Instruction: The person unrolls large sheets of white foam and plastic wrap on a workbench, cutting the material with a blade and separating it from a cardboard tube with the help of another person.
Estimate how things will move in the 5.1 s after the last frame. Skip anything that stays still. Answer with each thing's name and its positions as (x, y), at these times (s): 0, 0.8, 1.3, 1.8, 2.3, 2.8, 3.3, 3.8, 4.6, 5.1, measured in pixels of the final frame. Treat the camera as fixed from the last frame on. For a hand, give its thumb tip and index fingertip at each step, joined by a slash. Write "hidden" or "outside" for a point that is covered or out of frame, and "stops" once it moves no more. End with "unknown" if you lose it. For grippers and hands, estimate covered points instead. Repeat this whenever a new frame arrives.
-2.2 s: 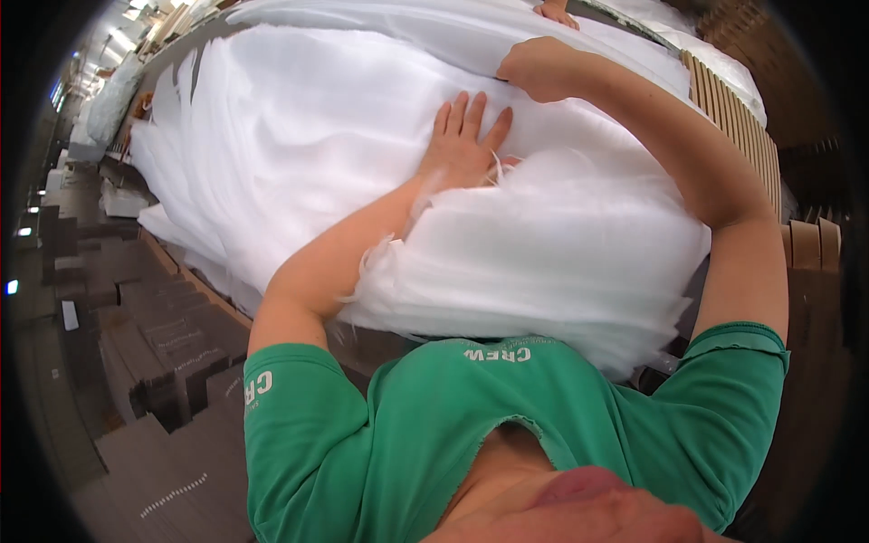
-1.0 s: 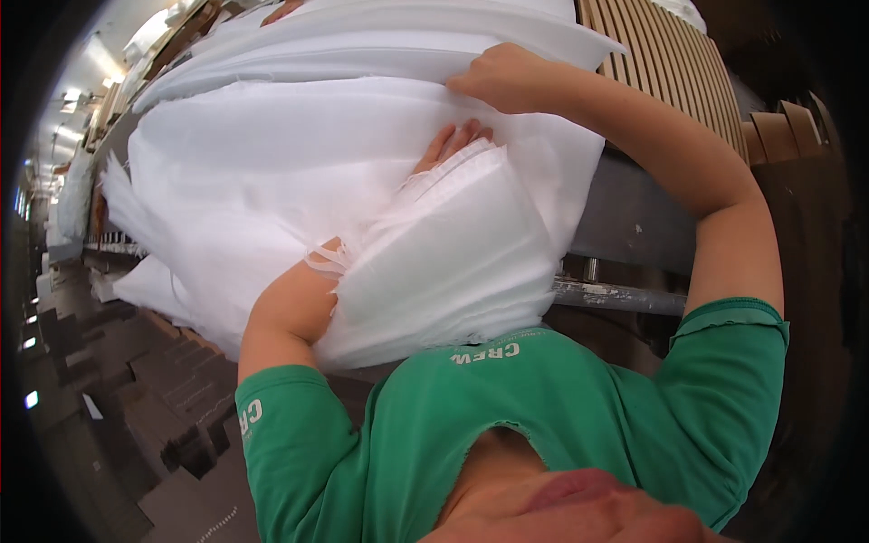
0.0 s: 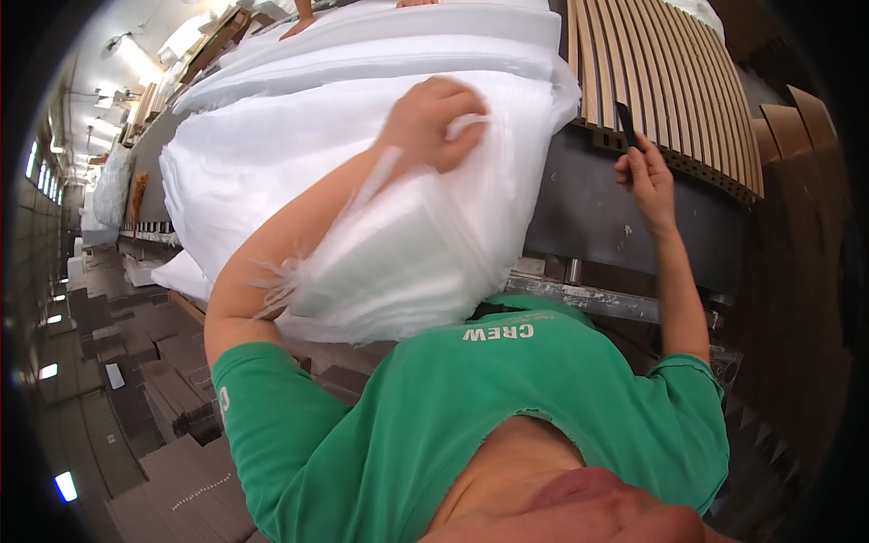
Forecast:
white foam sheets: (360, 183) (343, 187) (348, 182) (348, 184) (304, 203) (322, 178) (304, 182) (306, 186) (325, 187) (304, 172)
black cutting blade: (626, 126) (493, 112) (473, 94) (549, 111) outside (339, 55) (255, 82) (259, 92) (358, 72) (364, 71)
left hand: (480, 152)/(481, 126) (497, 167)/(472, 143) (464, 123)/(453, 114) (411, 85)/(398, 66) (410, 178)/(402, 132) (290, 86)/(271, 77) (299, 111)/(278, 101) (301, 114)/(278, 105) (301, 112)/(281, 100) (400, 83)/(358, 55)
right hand: (632, 153)/(626, 135) (512, 134)/(507, 117) (496, 117)/(492, 107) (553, 138)/(552, 130) (472, 23)/(475, 32) (354, 58)/(367, 61) (263, 81)/(263, 79) (273, 87)/(268, 87) (379, 67)/(366, 67) (383, 58)/(378, 60)

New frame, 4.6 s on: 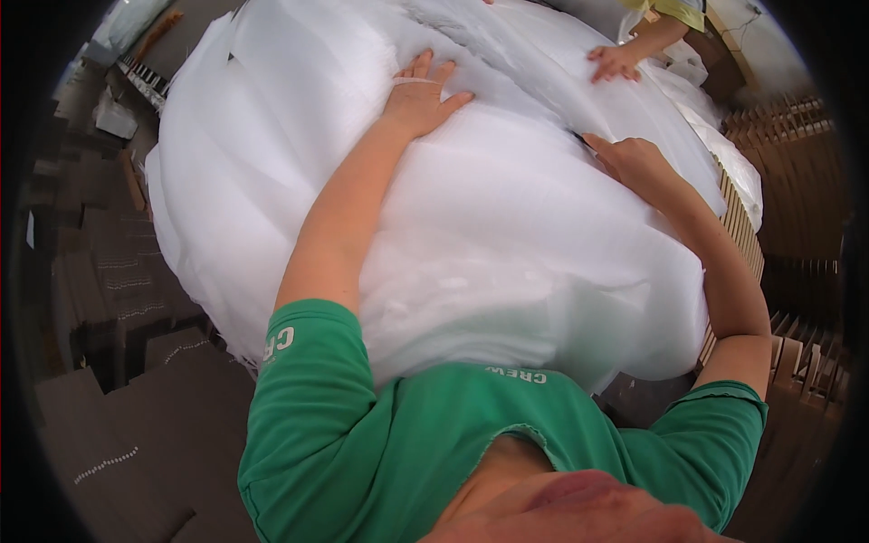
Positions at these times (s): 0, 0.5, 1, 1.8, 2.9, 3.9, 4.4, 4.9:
white foam sheets: (428, 197) (462, 194) (457, 209) (540, 228) (542, 255) (478, 230) (485, 226) (489, 246)
black cutting blade: (580, 137) (585, 141) (589, 146) (633, 188) (700, 279) (614, 173) (559, 117) (649, 262)
left hand: (468, 98)/(450, 61) (626, 210)/(616, 142) (577, 208)/(582, 169) (639, 289)/(658, 271) (630, 269)/(663, 232) (590, 268)/(611, 233) (592, 273)/(612, 238) (589, 266)/(609, 230)
right hand: (605, 159)/(589, 140) (614, 156)/(602, 146) (616, 174)/(604, 157) (648, 202)/(636, 193) (692, 301)/(710, 279) (625, 193)/(620, 176) (573, 137)/(563, 125) (665, 292)/(660, 269)

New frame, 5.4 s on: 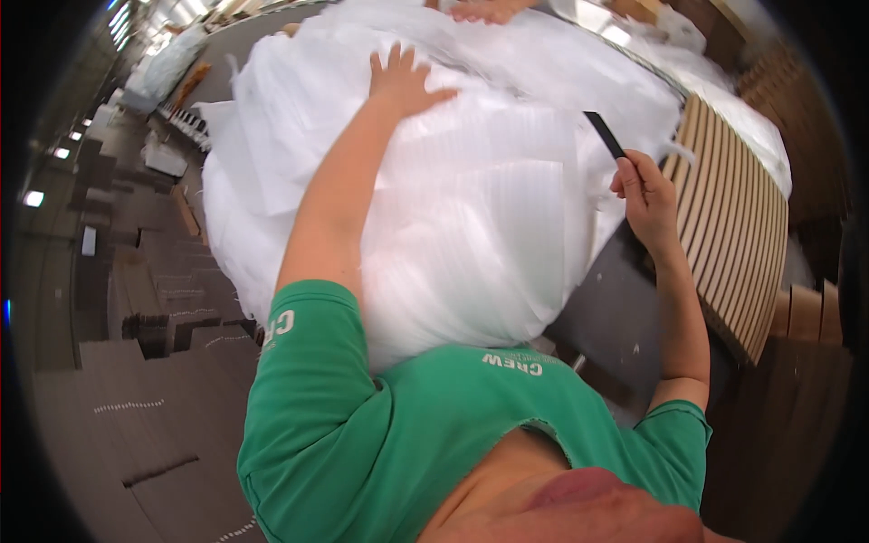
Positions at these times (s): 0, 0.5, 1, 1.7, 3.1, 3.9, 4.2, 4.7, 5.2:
white foam sheets: (421, 183) (392, 185) (383, 161) (399, 179) (399, 182) (415, 180) (419, 184) (420, 189) (407, 188)
black cutting blade: (604, 136) (401, 47) (362, 30) (485, 75) (514, 95) (610, 182) (672, 202) (616, 184) (574, 152)
left hand: (454, 97)/(426, 68) (416, 111)/(399, 100) (417, 98)/(378, 83) (413, 98)/(380, 84) (466, 143)/(481, 114) (457, 145)/(459, 137) (472, 88)/(469, 89) (563, 196)/(548, 183) (541, 131)/(539, 137)
right hand: (620, 164)/(617, 156) (413, 50)/(420, 52) (369, 31)/(369, 30) (511, 80)/(506, 77) (537, 105)/(529, 97) (627, 201)/(621, 185) (673, 229)/(673, 210) (618, 205)/(623, 188) (587, 189)/(583, 157)

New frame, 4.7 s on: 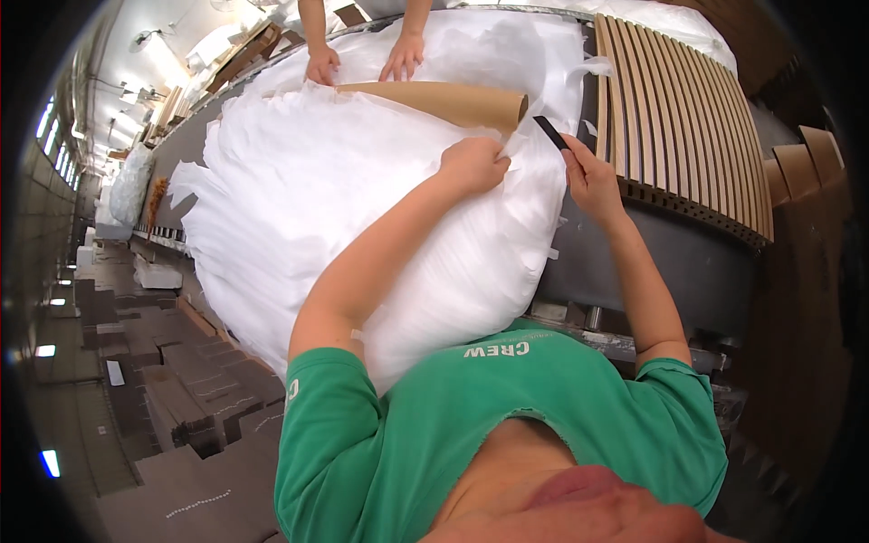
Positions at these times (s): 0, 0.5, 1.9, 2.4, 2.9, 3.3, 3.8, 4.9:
white foam sheets: (380, 217) (369, 221) (359, 202) (359, 200) (352, 210) (351, 213) (352, 228) (347, 275)
black cutting blade: (551, 133) (505, 123) (553, 100) (504, 71) (538, 46) (611, 69) (667, 55) outside
brown cardboard tube: (428, 100) (428, 100) (428, 100) (386, 94) (400, 86) (428, 86) (473, 41) outside
left hand: (510, 167)/(492, 162) (464, 118)/(465, 124) (346, 95)/(326, 77) (339, 139)/(305, 145) (324, 146)/(302, 149) (311, 172)/(294, 164) (299, 209)/(284, 193) (341, 360)/(355, 347)
right hand: (563, 152)/(560, 134) (532, 150)/(514, 124) (569, 122)/(559, 116) (518, 87)/(508, 90) (559, 70)/(545, 72) (623, 95)/(608, 93) (673, 69)/(657, 68) (463, 7)/(456, 15)

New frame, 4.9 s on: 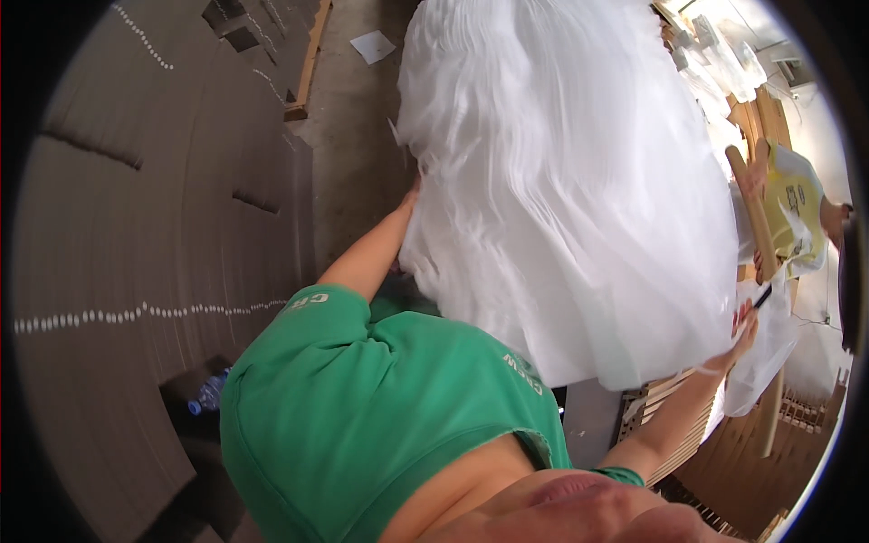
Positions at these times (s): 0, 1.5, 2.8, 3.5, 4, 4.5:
white foam sheets: (563, 197) (545, 137) (423, 23) outside outside (378, 13)
black cutting blade: (762, 297) (759, 178) hidden hidden hidden hidden
left hand: (423, 174)/(430, 182) (420, 151)/(428, 152) (306, 125)/(313, 127) (239, 106)/(246, 106) (223, 83)/(229, 83) (290, 100)/(293, 101)
right hand: (756, 317)/(750, 304) (760, 194)/(750, 191) (533, 73)/(528, 77) outside outside (385, 119)/(379, 121)

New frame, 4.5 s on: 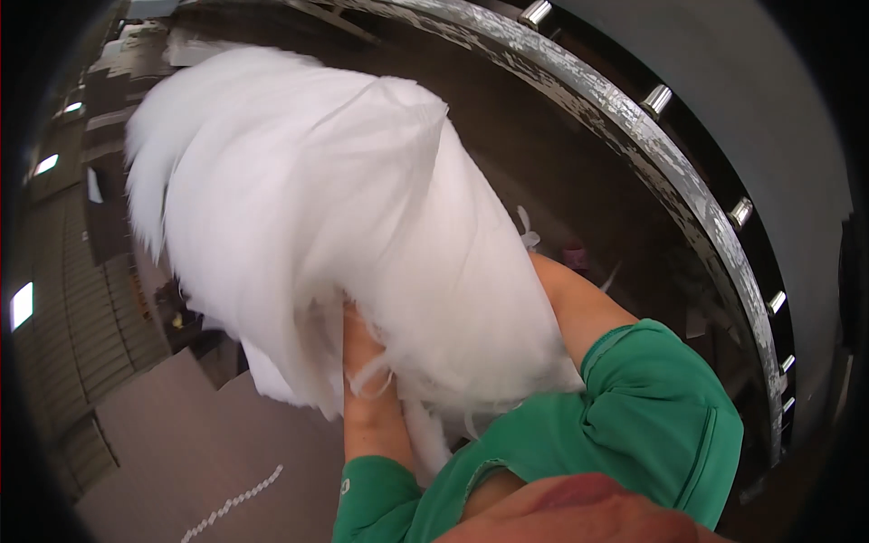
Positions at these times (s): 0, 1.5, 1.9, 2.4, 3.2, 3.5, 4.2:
white foam sheets: (339, 224) (481, 133) (400, 191) stops
black cutting blade: hidden hidden hidden (630, 230) hidden hidden (807, 266)
left hand: (375, 300)/(377, 292) (538, 255)/(534, 250) (468, 321)/(465, 320) (489, 338)/(481, 331) (448, 241)/(441, 235) (443, 254)/(438, 248) (498, 216)/(491, 207)
right hand: (483, 221)/(478, 225) (663, 249)/(659, 250) (642, 254)/(642, 260) (645, 236)/(647, 240) (642, 290)/(644, 295) (629, 306)/(629, 310) (798, 275)/(789, 272)

